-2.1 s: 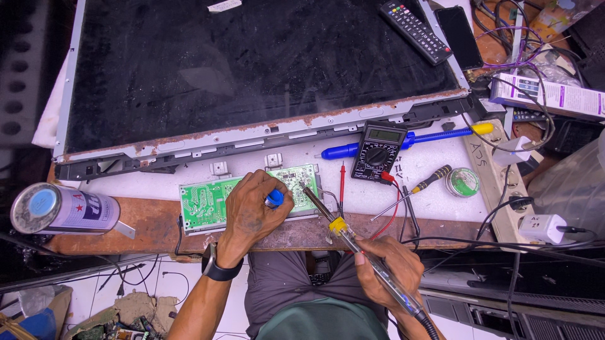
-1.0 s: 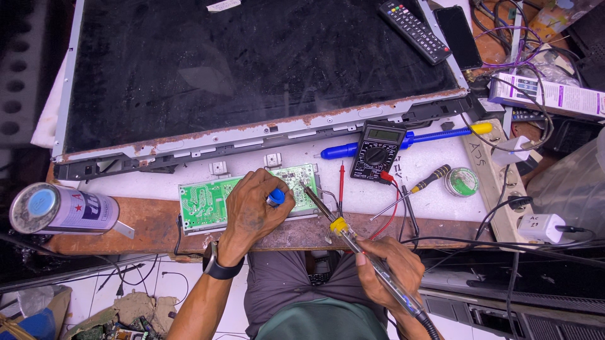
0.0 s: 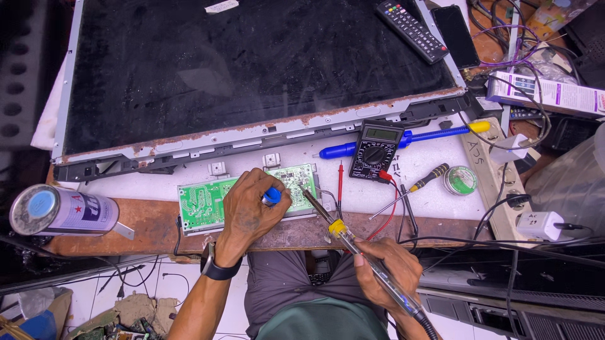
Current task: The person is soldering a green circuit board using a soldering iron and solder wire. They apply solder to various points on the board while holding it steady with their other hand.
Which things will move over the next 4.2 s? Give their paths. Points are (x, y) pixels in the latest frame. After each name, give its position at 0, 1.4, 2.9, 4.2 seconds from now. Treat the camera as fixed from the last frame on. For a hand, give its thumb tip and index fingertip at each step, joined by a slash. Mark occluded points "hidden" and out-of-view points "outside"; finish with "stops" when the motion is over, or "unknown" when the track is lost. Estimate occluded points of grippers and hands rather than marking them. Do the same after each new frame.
soldering iron with yellow collar: (357, 250) (355, 248) (384, 229) (482, 160)
blue spool of solder wire: (271, 195) (271, 198) (319, 225) (357, 223)
left hand: (283, 192)/(282, 193) (284, 193)/(282, 194) (337, 219)/(331, 218) (372, 232)/(377, 228)
right hand: (358, 255)/(359, 246) (356, 253)/(356, 243) (391, 251)/(400, 220) (463, 171)/(495, 158)

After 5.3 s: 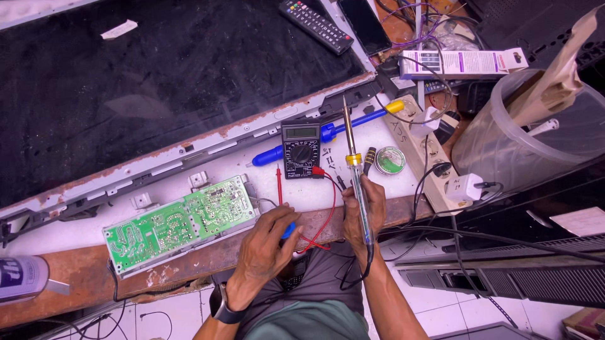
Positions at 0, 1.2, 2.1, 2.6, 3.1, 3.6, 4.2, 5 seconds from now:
soldering iron with yellow collar: (358, 184) (334, 256) (408, 269) (383, 260) (365, 263) (338, 240) (322, 243) (321, 247)
blue spool of solder wire: (287, 231) (307, 253) (311, 287) (290, 293) (280, 294) (272, 282) (275, 285) (270, 284)
left hand: (299, 228)/(296, 215) (320, 274)/(322, 248) (334, 291)/(338, 285) (316, 292)/(319, 289) (306, 292)/(309, 287) (296, 281)/(298, 278) (304, 283)/(302, 282) (296, 281)/(297, 281)
right hand: (353, 203)/(365, 178) (320, 283)/(329, 263) (387, 305)/(412, 279) (373, 302)/(388, 272) (356, 304)/(371, 272) (339, 283)/(349, 248) (324, 286)/(332, 251) (320, 286)/(329, 253)

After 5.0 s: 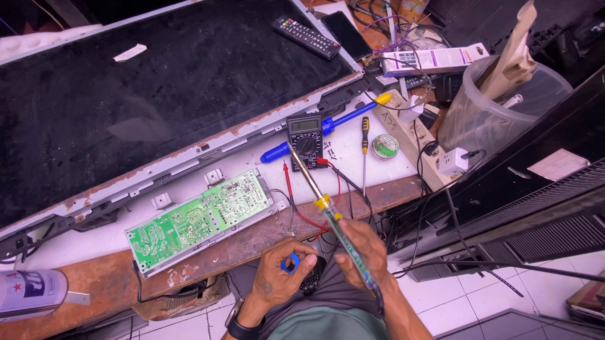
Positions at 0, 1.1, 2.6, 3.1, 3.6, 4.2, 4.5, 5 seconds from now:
soldering iron with yellow collar: (334, 221) (312, 210) (320, 216) (343, 218) (380, 227) (395, 209) (405, 212) (407, 206)
blue spool of solder wire: (289, 263) (257, 253) (266, 250) (266, 248) (286, 244) (296, 244) stops
left hand: (314, 256)/(314, 258) (278, 243)/(277, 240) (282, 237)/(279, 239) (286, 238)/(286, 239) (305, 233)/(304, 238) (311, 231)/(308, 240) stops
right hand: (337, 256)/(342, 225) (323, 234)/(324, 208) (331, 243)/(332, 216) (348, 251)/(353, 221) (385, 264)/(390, 234) (403, 247)/(404, 217) (412, 252)/(414, 221) (414, 245)/(417, 213)

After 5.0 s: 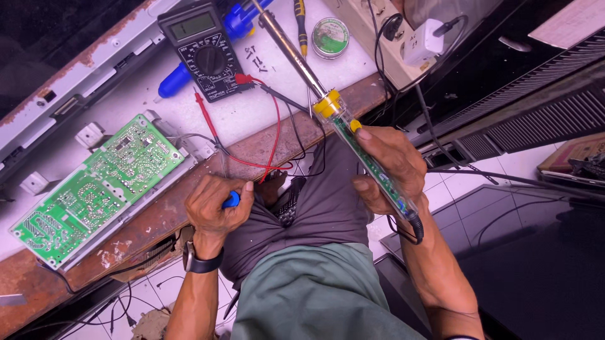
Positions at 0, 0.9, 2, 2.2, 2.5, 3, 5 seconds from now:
soldering iron with yellow collar: (346, 131) (324, 142) (301, 148) (296, 148) (251, 169) (147, 191) (144, 221)
blue spool of solder wire: (231, 199) (231, 202) (229, 201) (229, 201) (215, 205) (137, 232) (133, 247)
left hand: (246, 181)/(246, 189) (245, 182)/(245, 191) (244, 182)/(244, 190) (244, 183)/(244, 191) (234, 188)/(234, 195) (148, 220)/(169, 230) (147, 242)/(170, 236)
right hand: (358, 182)/(360, 139) (338, 192)/(339, 147) (318, 195)/(315, 153) (313, 193)/(309, 153) (272, 213)/(263, 175) (175, 221)/(153, 194) (468, 306)/(438, 298)

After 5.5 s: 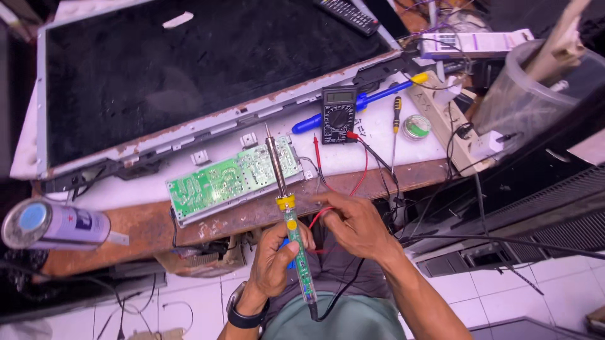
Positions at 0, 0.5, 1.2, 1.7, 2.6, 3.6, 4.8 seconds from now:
soldering iron with yellow collar: (292, 227) (298, 229) (324, 182) (286, 199) (267, 213) (309, 154) (296, 173)
blue spool of solder wire: (286, 253) (294, 246) (242, 225) (109, 240) (254, 243) (256, 262) (245, 221)
loose red test lead: (319, 217) (313, 197) (263, 215) (152, 228) (260, 191) (264, 216) (282, 246)
left hand: (295, 244)/(306, 248) (307, 238)/(304, 244) (223, 230)/(251, 222) (13, 264)/(68, 235) (244, 224)/(256, 231) (249, 247)/(272, 248) (268, 201)/(271, 201)
right hand: (330, 215)/(311, 199) (315, 233)/(301, 224) (321, 210)/(322, 197) (274, 234)/(281, 216) (268, 248)/(267, 238) (296, 175)/(304, 168) (279, 204)/(284, 188)

